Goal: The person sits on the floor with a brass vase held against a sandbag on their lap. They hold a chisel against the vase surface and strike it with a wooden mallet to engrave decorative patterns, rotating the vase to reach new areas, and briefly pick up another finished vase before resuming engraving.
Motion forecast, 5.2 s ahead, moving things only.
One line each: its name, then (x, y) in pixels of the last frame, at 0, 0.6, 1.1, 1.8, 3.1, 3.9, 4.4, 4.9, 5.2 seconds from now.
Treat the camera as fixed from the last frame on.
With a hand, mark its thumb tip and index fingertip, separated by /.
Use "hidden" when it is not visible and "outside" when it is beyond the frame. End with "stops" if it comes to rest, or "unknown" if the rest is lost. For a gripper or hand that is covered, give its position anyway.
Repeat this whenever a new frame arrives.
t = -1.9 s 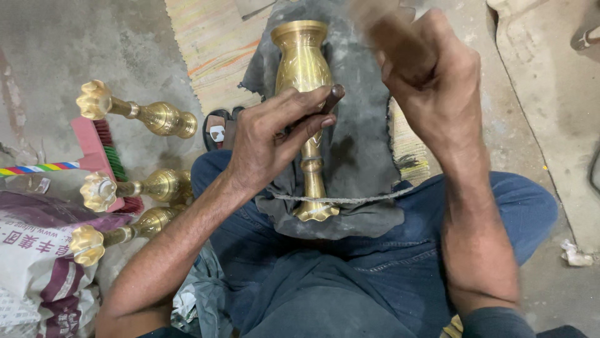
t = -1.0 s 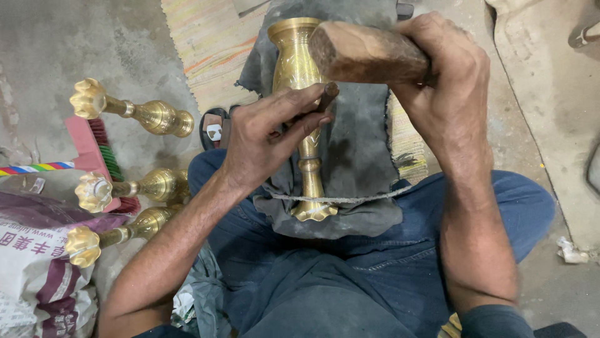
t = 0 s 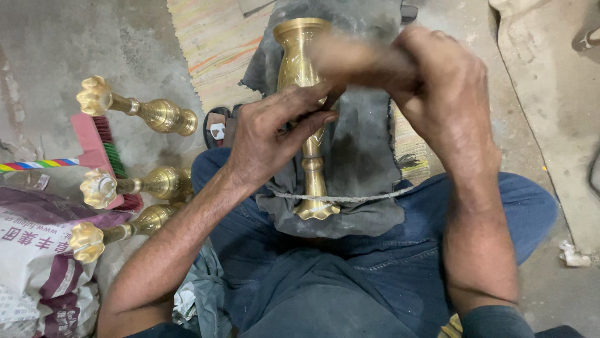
wooden mallet: (375, 64) (373, 71) (375, 74) (374, 72) (370, 63) (369, 71) (394, 44) (359, 80) (363, 72)
left hand: (327, 121)/(327, 89) (327, 122)/(323, 96) (327, 121)/(323, 93) (325, 121)/(322, 96) (325, 133)/(316, 104) (324, 130)/(317, 104) (325, 128)/(318, 103) stops
right hand: (397, 76)/(408, 51) (403, 73)/(412, 51) (400, 59)/(422, 48) (406, 75)/(416, 59) (395, 76)/(398, 53) (389, 84)/(405, 59) (381, 83)/(400, 54) (381, 87)/(393, 54) (387, 77)/(400, 57)

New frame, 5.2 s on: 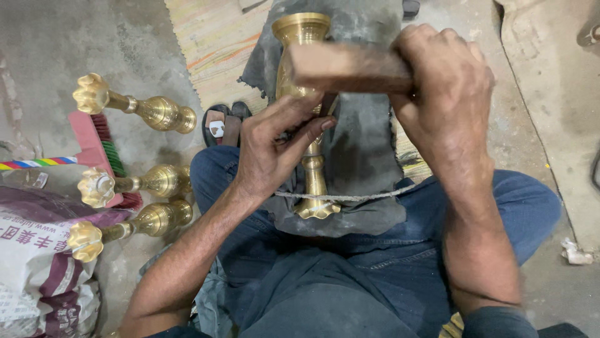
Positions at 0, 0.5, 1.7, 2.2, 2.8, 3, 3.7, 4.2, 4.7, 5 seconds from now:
wooden mallet: (364, 69) (403, 42) (361, 73) (393, 49) (363, 71) (358, 75) (361, 69) (377, 79) (376, 77) (373, 68)
metal chisel: (327, 103) (329, 101) (327, 107) (329, 102) (327, 106) (325, 109) (318, 103) (315, 108) (316, 106) (318, 102)
right hand: (388, 74)/(402, 53) (384, 79)/(405, 53) (392, 78)/(405, 55) (372, 78)/(392, 38) (384, 75)/(402, 51) (393, 79)/(404, 57) (397, 84)/(396, 55) (397, 78)/(413, 55) (397, 84)/(412, 55) (386, 78)/(405, 52)

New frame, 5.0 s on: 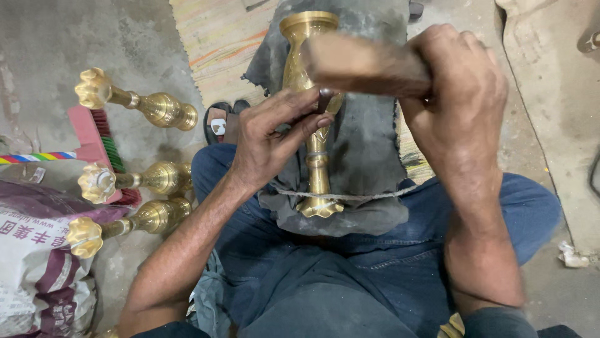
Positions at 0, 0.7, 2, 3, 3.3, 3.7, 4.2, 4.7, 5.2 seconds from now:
wooden mallet: (380, 69) (387, 55) (374, 68) (386, 73) (390, 74) (434, 45) (378, 67) (327, 32) (336, 32)
metal chisel: (323, 101) (327, 101) (319, 97) (319, 97) (318, 98) (320, 91) (318, 95) (249, 86) (285, 111)
left hand: (323, 124)/(320, 97) (324, 123)/(320, 95) (317, 114)/(315, 89) (319, 113)/(322, 83) (321, 114)/(324, 88) (321, 113)/(323, 85) (321, 113)/(322, 84) (262, 94)/(253, 67) (302, 124)/(286, 97)
right hand: (392, 79)/(412, 53) (394, 89)/(409, 56) (406, 88)/(407, 57) (410, 81)/(432, 62) (417, 86)/(428, 64) (409, 79)/(429, 59) (404, 84)/(428, 62) (317, 97)/outside (332, 99)/(335, 10)

